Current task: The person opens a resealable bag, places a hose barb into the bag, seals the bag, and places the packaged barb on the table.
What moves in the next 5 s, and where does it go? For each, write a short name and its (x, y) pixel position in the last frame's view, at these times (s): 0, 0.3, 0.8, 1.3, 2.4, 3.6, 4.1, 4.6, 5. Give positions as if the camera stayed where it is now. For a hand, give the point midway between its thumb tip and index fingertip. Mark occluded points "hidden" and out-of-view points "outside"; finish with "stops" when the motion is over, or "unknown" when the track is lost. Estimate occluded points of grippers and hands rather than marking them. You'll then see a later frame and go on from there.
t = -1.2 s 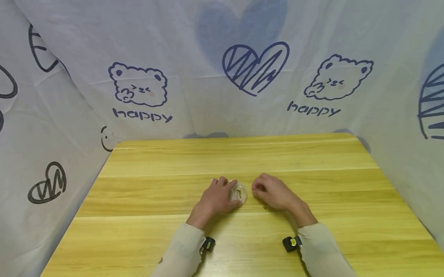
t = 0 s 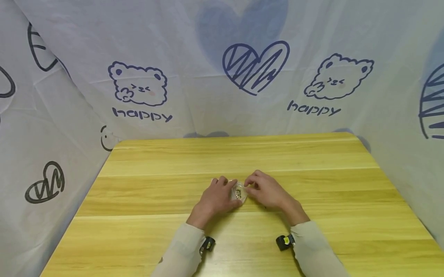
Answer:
small metal hose barb: hidden hidden (265, 198) (267, 199) (253, 190) hidden hidden hidden hidden
right hand: (243, 186) (249, 186) (259, 189) (265, 196) (251, 188) (245, 188) (255, 193) (261, 202) (261, 205)

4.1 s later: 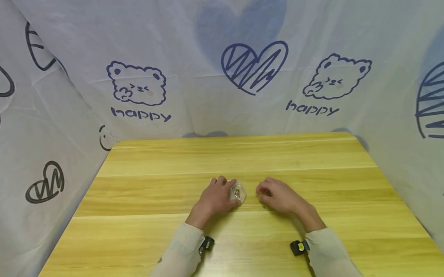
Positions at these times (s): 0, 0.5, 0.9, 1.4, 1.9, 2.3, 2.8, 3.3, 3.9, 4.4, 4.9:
small metal hose barb: (264, 207) (264, 207) (263, 206) (261, 202) (251, 192) (243, 190) (237, 192) hidden hidden hidden hidden
right hand: (254, 192) (259, 201) (260, 204) (257, 198) (248, 189) (241, 188) (235, 188) (247, 186) (257, 188) (267, 192) (271, 195)

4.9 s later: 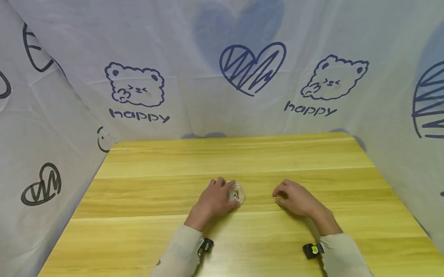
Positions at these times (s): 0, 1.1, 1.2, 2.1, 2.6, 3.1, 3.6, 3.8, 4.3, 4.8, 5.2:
small metal hose barb: (274, 198) (257, 187) (254, 187) (237, 191) hidden hidden hidden hidden hidden hidden hidden
left hand: (236, 189) (235, 188) (235, 188) (235, 188) (235, 186) (224, 185) (226, 190) (226, 192) (228, 196) (231, 201) (229, 195)
right hand: (270, 195) (254, 185) (251, 185) (236, 189) (237, 189) (239, 190) (240, 197) (244, 195) (247, 185) (250, 178) (252, 172)

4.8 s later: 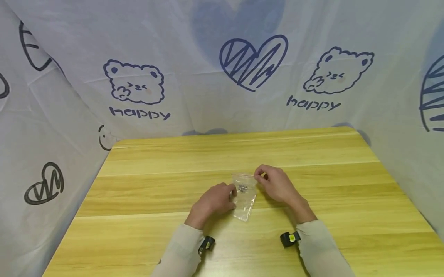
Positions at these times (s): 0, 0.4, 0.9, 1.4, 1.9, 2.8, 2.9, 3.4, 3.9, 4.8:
clear resealable plastic bag: (243, 197) (245, 188) (245, 180) (251, 179) (251, 175) (246, 171) (246, 171) (248, 172) stops
left hand: (233, 198) (231, 192) (235, 182) (238, 181) (235, 167) (228, 158) (227, 157) (228, 156) (229, 155) (232, 159)
right hand: (252, 175) (254, 169) (254, 164) (261, 160) (261, 157) (250, 177) (250, 179) (251, 175) (261, 159) (265, 159)

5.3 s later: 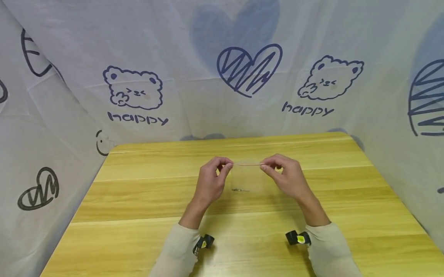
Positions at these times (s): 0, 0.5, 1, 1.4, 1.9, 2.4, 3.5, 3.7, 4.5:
clear resealable plastic bag: (247, 176) (246, 177) (247, 179) (245, 179) (244, 179) (242, 180) (239, 174) (240, 178) (241, 186)
left hand: (230, 163) (233, 165) (235, 166) (235, 166) (237, 167) (238, 168) (224, 160) (224, 161) (224, 168)
right hand: (258, 164) (256, 167) (253, 167) (248, 167) (245, 168) (241, 170) (257, 167) (257, 167) (252, 170)

